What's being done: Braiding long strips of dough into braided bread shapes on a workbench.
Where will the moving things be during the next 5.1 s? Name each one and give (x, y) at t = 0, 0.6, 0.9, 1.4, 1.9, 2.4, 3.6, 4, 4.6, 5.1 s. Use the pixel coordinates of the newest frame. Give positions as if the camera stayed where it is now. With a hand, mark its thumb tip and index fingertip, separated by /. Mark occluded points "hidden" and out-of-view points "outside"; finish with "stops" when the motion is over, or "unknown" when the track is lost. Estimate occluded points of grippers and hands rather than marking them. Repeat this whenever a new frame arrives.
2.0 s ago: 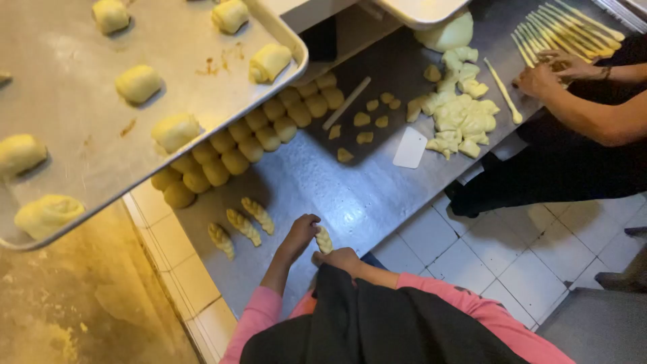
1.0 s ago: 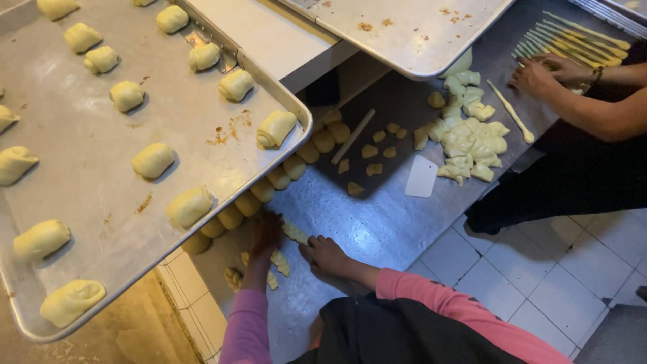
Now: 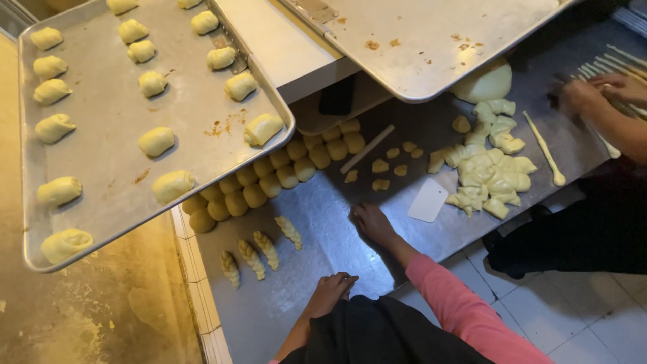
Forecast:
left hand: (346, 291)/(357, 276) (375, 283)/(380, 265) (373, 280)/(374, 266) (366, 280)/(365, 265) (381, 265)/(372, 244) (373, 260)/(364, 239) (370, 245)/(358, 220) (390, 296)/(369, 269) (380, 295)/(365, 274) (366, 265)/(357, 245)
right hand: (353, 218)/(353, 210) (370, 276)/(356, 253) (355, 269)/(347, 242) (330, 249)/(330, 220) (361, 292)/(356, 258) (358, 290)/(353, 249) (354, 278)/(352, 232) (382, 316)/(368, 274) (380, 299)/(371, 274) (369, 288)/(363, 246)

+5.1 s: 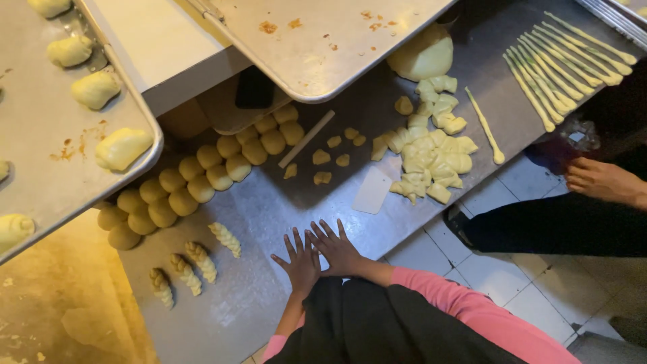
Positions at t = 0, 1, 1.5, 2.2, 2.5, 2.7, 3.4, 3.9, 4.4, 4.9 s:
dough piece rolled into a strand: hidden hidden (303, 224) (283, 220) (267, 229) (270, 226) hidden hidden hidden (274, 264)
dough piece rolled into a strand: (322, 178) (322, 178) (322, 178) (322, 178) (322, 178) (322, 178) (347, 216) (339, 217) (332, 236) (343, 244)
left hand: (314, 251)/(304, 231) (309, 224)/(300, 201) (311, 255)/(306, 234) (292, 249)/(289, 246) (283, 259)/(279, 253) (284, 263)/(280, 256) (298, 251)/(290, 232) (304, 256)/(295, 230) (295, 245)/(290, 219) (282, 235)/(280, 212)
right hand: (314, 274)/(307, 232) (310, 242)/(302, 208) (331, 239)/(318, 219) (304, 206)/(299, 204) (279, 215)/(272, 217) (288, 190)/(281, 189) (355, 217)/(351, 221) (355, 219)/(345, 215) (347, 233)/(345, 226) (353, 246)/(353, 234)

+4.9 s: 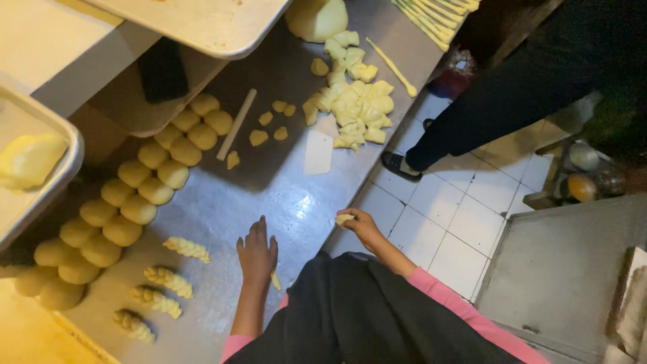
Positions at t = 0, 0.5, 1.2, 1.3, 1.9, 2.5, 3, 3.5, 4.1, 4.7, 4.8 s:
dough piece rolled into a strand: (345, 218) (335, 215) (317, 205) (315, 203) hidden hidden (319, 206) hidden hidden (315, 217) (315, 217)
left hand: (272, 240)/(262, 218) (275, 236)/(266, 221) (265, 256)/(258, 244) (262, 266)/(255, 254) (274, 277)/(266, 267) (322, 207)/(311, 192) (325, 214)/(311, 198) (307, 193)/(288, 181) (314, 199)/(291, 182) (329, 233)/(311, 217) (324, 228)/(308, 212)
right hand: (344, 224)/(339, 214) (336, 205)/(326, 208) (318, 226)/(308, 214) (313, 237)/(298, 217) (263, 204)/(259, 174) (297, 242)/(289, 206) (323, 254)/(303, 224) (303, 234)/(283, 195) (308, 240)/(290, 197) (332, 236)/(316, 214) (324, 227)/(311, 209)

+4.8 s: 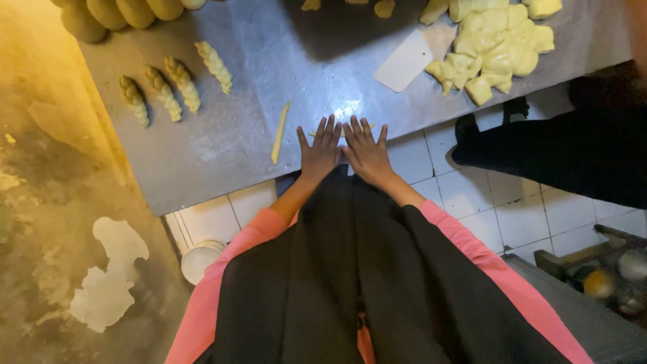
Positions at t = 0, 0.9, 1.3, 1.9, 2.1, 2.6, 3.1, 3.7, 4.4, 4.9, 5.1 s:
dough piece rolled into a strand: (342, 132) (347, 126) (342, 119) (339, 126) (332, 129) (301, 120) (293, 125) (300, 156) stops
dough piece rolled into a strand: (311, 4) (311, 4) (311, 4) (311, 4) (311, 4) (311, 4) (311, 4) (305, 27) (344, 131) (354, 130) (358, 130)
left hand: (342, 148)/(340, 122) (341, 145)/(342, 120) (342, 135)/(336, 110) (326, 139)/(327, 115) (313, 132)/(317, 123) (296, 95)/(293, 90) (292, 116)/(287, 104) (299, 148)/(289, 125) (292, 145)/(286, 123) (304, 170)/(312, 151) (306, 161)/(319, 140)
right hand: (343, 149)/(344, 122) (356, 147)/(352, 123) (344, 130)/(353, 102) (352, 137)/(353, 115) (354, 132)/(354, 125) (313, 147)/(313, 131) (308, 152)/(312, 137) (313, 36)/(311, 24) (334, 154)/(338, 123) (298, 84)/(315, 50) (298, 77)/(319, 46)

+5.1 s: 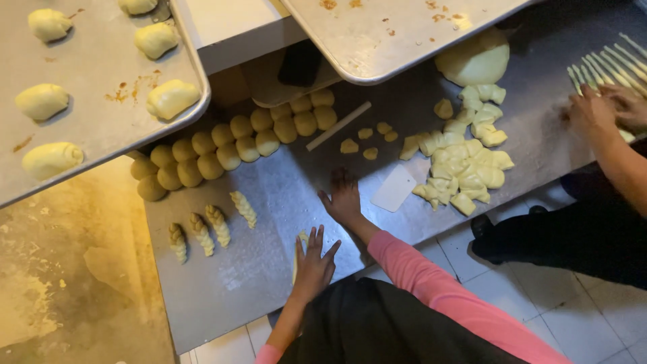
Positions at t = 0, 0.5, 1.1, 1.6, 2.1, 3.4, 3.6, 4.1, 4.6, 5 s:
dough piece rolled into a strand: (326, 253) (326, 253) (326, 253) (326, 253) (326, 253) (326, 253) (326, 253) (326, 253) (314, 222) (274, 244)
dough piece rolled into a strand: (365, 228) (369, 228) (374, 208) (375, 215) (369, 226) (310, 234) (310, 232) (318, 236) (304, 231) (296, 234)
left hand: (331, 262)/(340, 241) (375, 249)/(371, 227) (369, 228)/(364, 198) (375, 222)/(371, 202) (369, 249)/(372, 228) (328, 260)/(324, 258) (330, 261)/(324, 256) (325, 255)/(315, 248) (300, 234)/(298, 232) (299, 235)/(297, 231)
right hand: (318, 194)/(332, 171) (351, 259)/(351, 231) (343, 235)/(353, 201) (375, 222)/(377, 200) (381, 249)/(386, 223) (316, 218)/(316, 213) (314, 216)/(324, 200) (319, 214)/(335, 208) (347, 225)/(344, 230) (311, 261)/(324, 256)

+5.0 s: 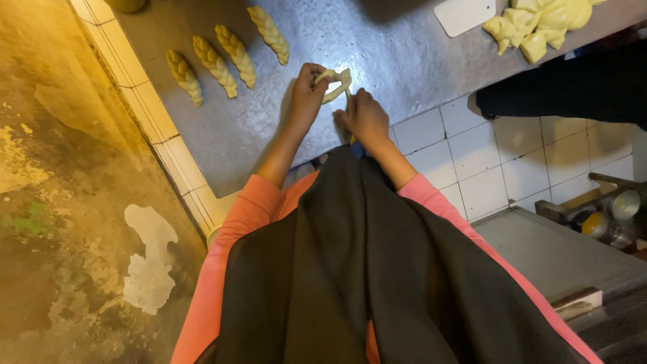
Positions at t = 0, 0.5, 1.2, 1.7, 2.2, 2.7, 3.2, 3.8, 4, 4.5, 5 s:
dough piece rolled into a strand: (350, 101) (366, 74) (338, 103) (338, 103) (349, 92) (360, 85) stops
dough piece rolled into a strand: (335, 93) (335, 93) (336, 84) (359, 89) (359, 89) (367, 85) (365, 80) (364, 78) (362, 80) (367, 78) (369, 82)
dough piece rolled into a strand: (326, 75) (351, 92) (371, 90) (368, 88) (353, 92) (361, 85) stops
left hand: (330, 77)/(326, 71) (368, 117)/(366, 101) (333, 89)/(329, 81) (367, 134)/(364, 113) (336, 112)/(333, 102) (361, 116)/(358, 104) (359, 130)/(359, 117) (352, 103)/(350, 101) (359, 110)/(352, 105) (362, 124)/(366, 110) (354, 117)/(354, 105)
right hand: (336, 111)/(351, 106) (379, 69)/(371, 76) (350, 109)/(355, 98) (373, 89)/(372, 89) (349, 123)/(349, 111) (371, 112)/(382, 100) (367, 104)/(368, 103) (358, 128)/(357, 111) (360, 126)/(360, 111) (377, 101)/(376, 103) (362, 118)/(364, 113)

